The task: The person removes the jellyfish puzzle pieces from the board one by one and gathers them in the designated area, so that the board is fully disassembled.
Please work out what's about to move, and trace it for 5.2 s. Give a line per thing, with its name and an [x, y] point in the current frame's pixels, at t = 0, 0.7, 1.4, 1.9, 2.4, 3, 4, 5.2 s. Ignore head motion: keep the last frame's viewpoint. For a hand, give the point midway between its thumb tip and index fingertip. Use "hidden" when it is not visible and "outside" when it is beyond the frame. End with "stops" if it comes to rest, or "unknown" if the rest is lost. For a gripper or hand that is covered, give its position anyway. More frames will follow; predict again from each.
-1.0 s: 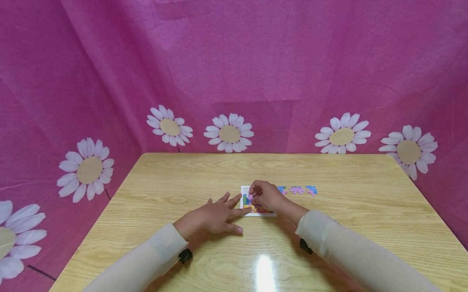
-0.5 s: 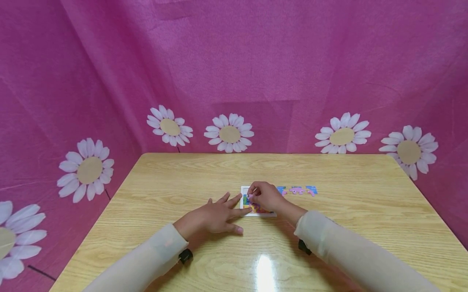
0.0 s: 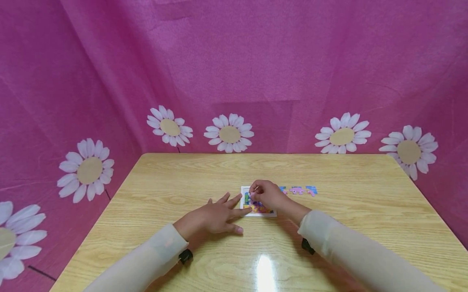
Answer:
green and pink puzzle piece: [249, 198] [260, 196] [278, 200] [285, 202] stops
right hand: [253, 193] [264, 192] [280, 195] [288, 197] [287, 199] [286, 199] [271, 196] [261, 199]

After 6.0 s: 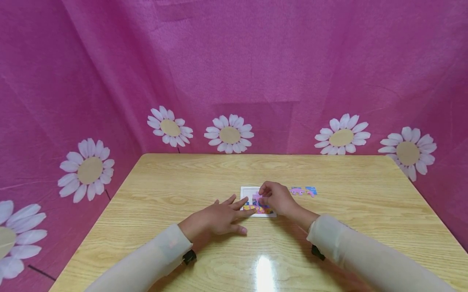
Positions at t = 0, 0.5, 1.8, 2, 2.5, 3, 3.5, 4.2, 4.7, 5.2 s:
pink and purple puzzle piece: [257, 200] [257, 198] [287, 197] [293, 197] [301, 202] stops
right hand: [262, 195] [261, 194] [290, 194] [295, 195] [303, 198] [302, 200] [302, 201] [299, 198] [284, 196] [271, 199]

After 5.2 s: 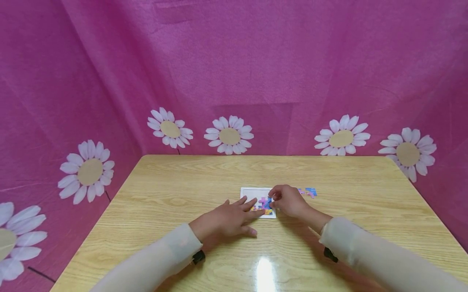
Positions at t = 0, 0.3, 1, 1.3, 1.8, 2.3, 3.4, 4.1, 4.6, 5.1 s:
pink and blue puzzle piece: [266, 202] [266, 201] [266, 201] [266, 200] [268, 198] [280, 198] [314, 203] stops
right hand: [271, 200] [271, 201] [268, 197] [268, 197] [269, 193] [280, 194] [313, 199] stops

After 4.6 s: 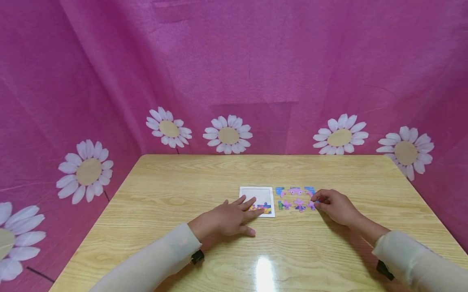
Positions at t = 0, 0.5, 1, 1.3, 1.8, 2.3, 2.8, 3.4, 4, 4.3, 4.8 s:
right hand: [312, 202] [312, 201] [312, 201] [312, 200] [312, 199] [305, 194] [283, 193] [257, 199] [252, 206] stops

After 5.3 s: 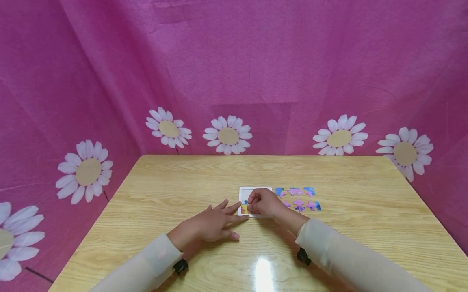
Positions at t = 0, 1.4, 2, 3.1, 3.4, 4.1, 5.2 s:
yellow corner puzzle piece with blue tab: [246, 208] [256, 208] [276, 214] [285, 220] stops
right hand: [252, 204] [261, 202] [279, 208] [288, 215] [289, 214] [276, 207] [261, 207]

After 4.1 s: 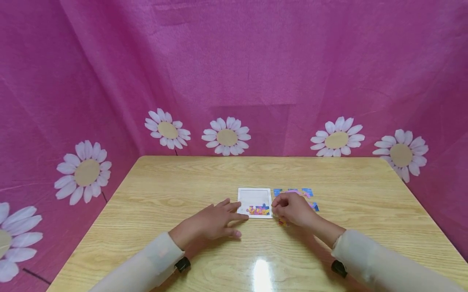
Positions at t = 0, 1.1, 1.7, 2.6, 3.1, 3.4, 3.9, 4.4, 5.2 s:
orange and pink puzzle piece: [254, 210] [254, 210] [254, 210] [254, 208] [260, 207] [267, 209] [280, 211] [291, 216] [298, 221]
right hand: [274, 207] [259, 208] [260, 207] [257, 205] [264, 204] [270, 205] [281, 208] [293, 212] [301, 217]

